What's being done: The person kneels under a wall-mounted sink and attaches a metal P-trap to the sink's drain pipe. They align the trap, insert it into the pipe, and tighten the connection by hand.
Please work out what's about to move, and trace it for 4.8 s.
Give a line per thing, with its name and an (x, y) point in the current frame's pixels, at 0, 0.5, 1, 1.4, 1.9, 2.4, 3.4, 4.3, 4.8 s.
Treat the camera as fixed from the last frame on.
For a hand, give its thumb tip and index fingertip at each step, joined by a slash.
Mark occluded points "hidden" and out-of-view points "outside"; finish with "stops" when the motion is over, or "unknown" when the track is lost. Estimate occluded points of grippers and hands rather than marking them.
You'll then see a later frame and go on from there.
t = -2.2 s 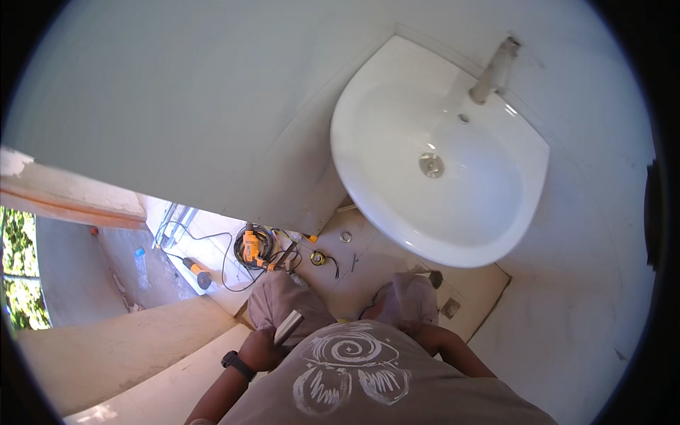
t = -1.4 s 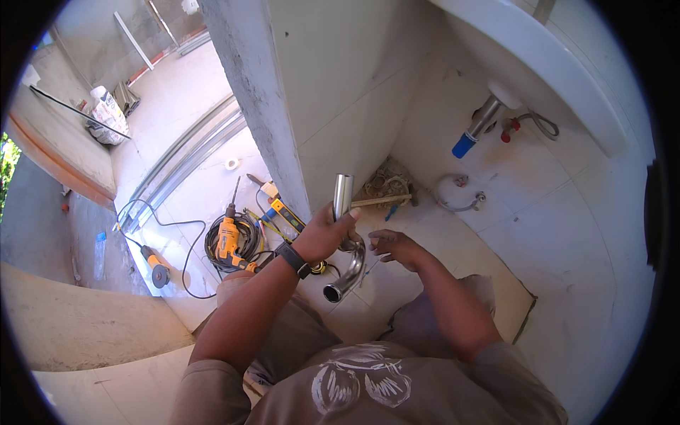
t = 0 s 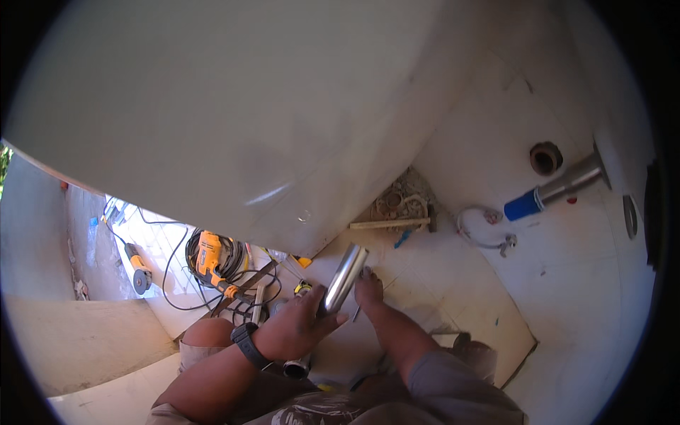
chrome P-trap pipe: (327, 306) (349, 298) (348, 274) (373, 353) (386, 381) (377, 377) (429, 305) (435, 295) (500, 237)
round chrome wall flange: hidden hidden (422, 259) (474, 335) (476, 362) (461, 348) (491, 289) (506, 304) (555, 218)
chrome slip nut: (294, 370) (301, 360) (305, 317) (305, 386) (312, 417) (313, 417) (382, 330) (399, 273) (477, 243)
left hand: (341, 318)/(326, 305) (359, 315)/(341, 297) (374, 275)/(362, 262) (395, 358)/(388, 340) (401, 388)/(391, 376) (395, 382)/(379, 368) (474, 284)/(445, 274) (409, 330)/(407, 305) (484, 279)/(477, 254)
right hand: (358, 285)/(358, 274) (364, 277)/(369, 271) (427, 238)/(422, 238) (504, 291)/(471, 282) (482, 333)/(470, 292) (438, 317)/(440, 284) (428, 316)/(427, 284) (422, 293)/(434, 273) (492, 231)/(498, 221)

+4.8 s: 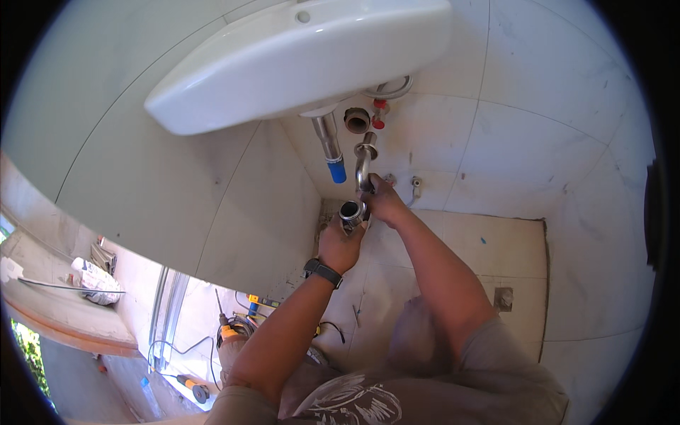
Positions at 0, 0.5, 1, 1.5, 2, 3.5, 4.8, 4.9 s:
chrome P-trap pipe: (362, 193) (356, 170) (356, 169) (355, 166) (361, 233) (325, 304) (320, 312) (320, 314)
round chrome wall flange: (367, 151) (363, 142) (359, 135) (356, 127) (374, 198) hidden hidden (339, 290)
chrome slip nut: (350, 210) (351, 182) (354, 177) (353, 177) (336, 256) (333, 301) (335, 304) (339, 307)
left hand: (364, 225)/(351, 216) (359, 195)/(346, 191) (363, 186)/(350, 187) (363, 189)/(356, 189) (357, 271)/(345, 258) (327, 316)/(320, 301) (326, 321)/(317, 310) (325, 323)/(318, 312)
right hand: (358, 195)/(363, 185) (355, 169)/(360, 164) (353, 163)/(358, 159) (352, 165)/(358, 160) (355, 241)/(366, 229) (313, 310)/(322, 291) (333, 314)/(327, 298) (339, 309)/(330, 297)

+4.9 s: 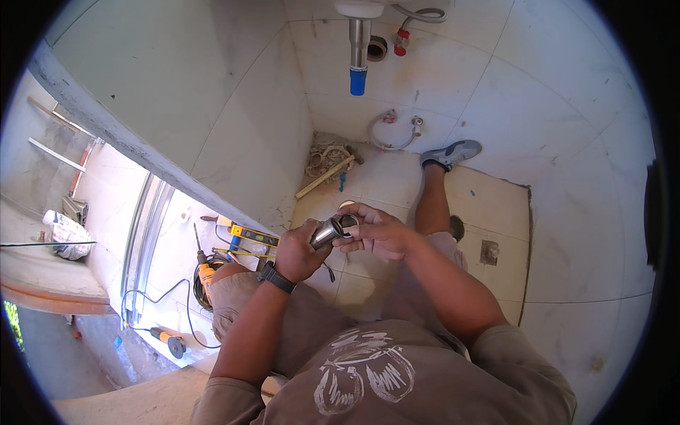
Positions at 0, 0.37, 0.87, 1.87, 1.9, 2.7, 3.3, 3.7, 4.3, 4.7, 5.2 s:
chrome P-trap pipe: (324, 234) (321, 234) (316, 221) (340, 124) (340, 122) (338, 108) (342, 111) (342, 110) (345, 114) stops
round chrome wall flange: (347, 206) (345, 207) (338, 195) hidden hidden (331, 88) (322, 106) (319, 103) (324, 107) (321, 108) (318, 110)
chrome slip nut: (348, 224) (353, 226) (386, 228) (359, 112) (359, 110) (358, 95) stops
left hand: (330, 244)/(322, 231) (331, 242)/(318, 231) (314, 217)/(308, 210) (349, 115)/(343, 113) (349, 111)/(343, 109) (352, 102)/(344, 96) (352, 102)/(342, 97) (351, 99)/(350, 94) (352, 100)/(343, 96) stops
right hand: (350, 225)/(338, 214) (357, 221)/(342, 215) (387, 221)/(380, 224) (366, 110)/(358, 108) (366, 106)/(358, 104) (358, 102)/(357, 96) (366, 93)/(363, 88) (372, 98)/(366, 101) stops

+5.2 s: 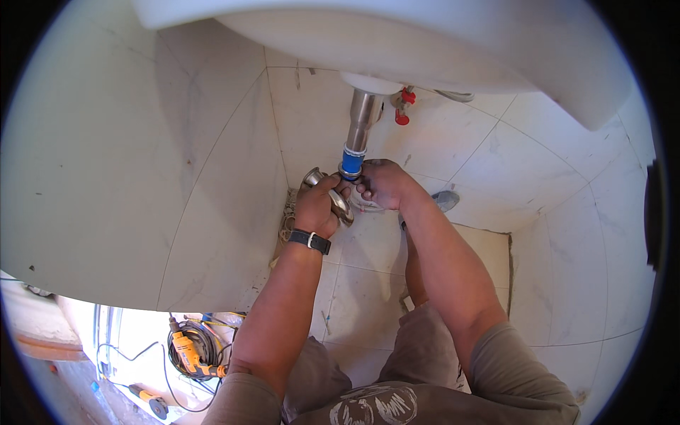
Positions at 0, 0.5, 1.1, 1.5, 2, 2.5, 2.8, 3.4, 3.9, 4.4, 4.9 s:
chrome P-trap pipe: (331, 197) (330, 192) (320, 183) (324, 184) (328, 185) (330, 185) (328, 181) (323, 200) (348, 199) (349, 173) (349, 163)
round chrome wall flange: (298, 189) (294, 191) (277, 181) (291, 184) (298, 176) (299, 170) (298, 168) (297, 179) (366, 165) (360, 129) hidden
left hand: (334, 176)/(332, 174) (337, 177)/(334, 172) (344, 178)/(332, 170) (344, 179)/(335, 175) (348, 180)/(340, 176) (350, 183)/(343, 177) (349, 181)/(340, 174) (342, 205)/(334, 196) (340, 248)/(339, 230) (351, 209)/(347, 196) (354, 182)/(340, 170)
right hand: (357, 167)/(351, 173) (359, 165)/(352, 170) (359, 172)/(356, 173) (360, 174)/(357, 176) (360, 170)/(357, 175) (349, 185)/(353, 175) (347, 184)/(359, 176) (359, 196)/(359, 185) (342, 213)/(343, 199) (347, 165)/(352, 161) (350, 146)/(352, 148)

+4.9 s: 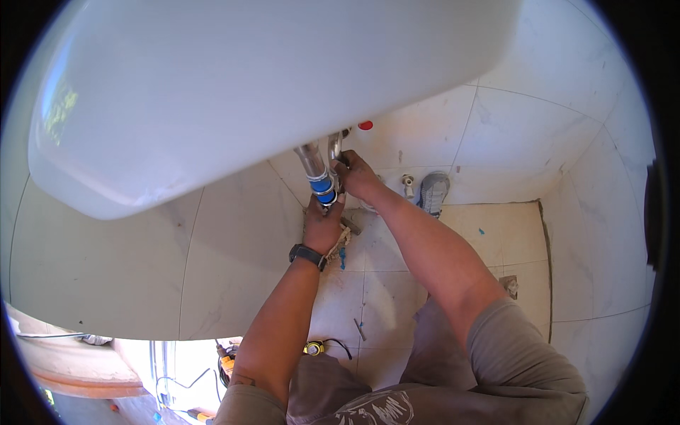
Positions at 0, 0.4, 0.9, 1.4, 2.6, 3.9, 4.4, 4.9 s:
chrome P-trap pipe: (337, 178) (337, 179) (333, 201) (339, 169) (336, 168) hidden hidden hidden
left hand: (341, 197)/(330, 188) (340, 195)/(326, 184) (349, 197)/(339, 185) (361, 184)/(355, 180) (359, 181)/(352, 180) (356, 190)/(343, 178) (346, 193)/(333, 174) (347, 188)/(342, 182)
right hand: (334, 162)/(340, 162) (337, 163)/(338, 168) (348, 182)/(348, 163) (298, 138)/(306, 137) (302, 138)/(306, 136) (296, 163)/(331, 132) (285, 155)/(306, 140) (292, 156)/(304, 145)

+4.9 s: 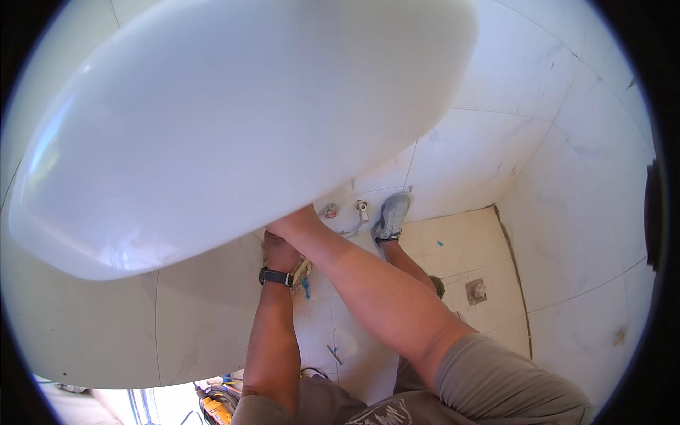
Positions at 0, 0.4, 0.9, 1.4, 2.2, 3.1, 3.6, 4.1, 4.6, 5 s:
chrome P-trap pipe: hidden (291, 229) (291, 229) (291, 228) hidden (296, 223) (297, 193) (297, 197) (298, 196) (296, 190)
left hand: (304, 220)/(299, 214) (309, 221)/(305, 224) (310, 223)/(304, 224) (310, 223)/(305, 225) (310, 222)/(304, 227) (314, 221)/(309, 214) stops
right hand: (249, 193)/(260, 181) (301, 203)/(306, 178) (282, 181)/(280, 169) unknown

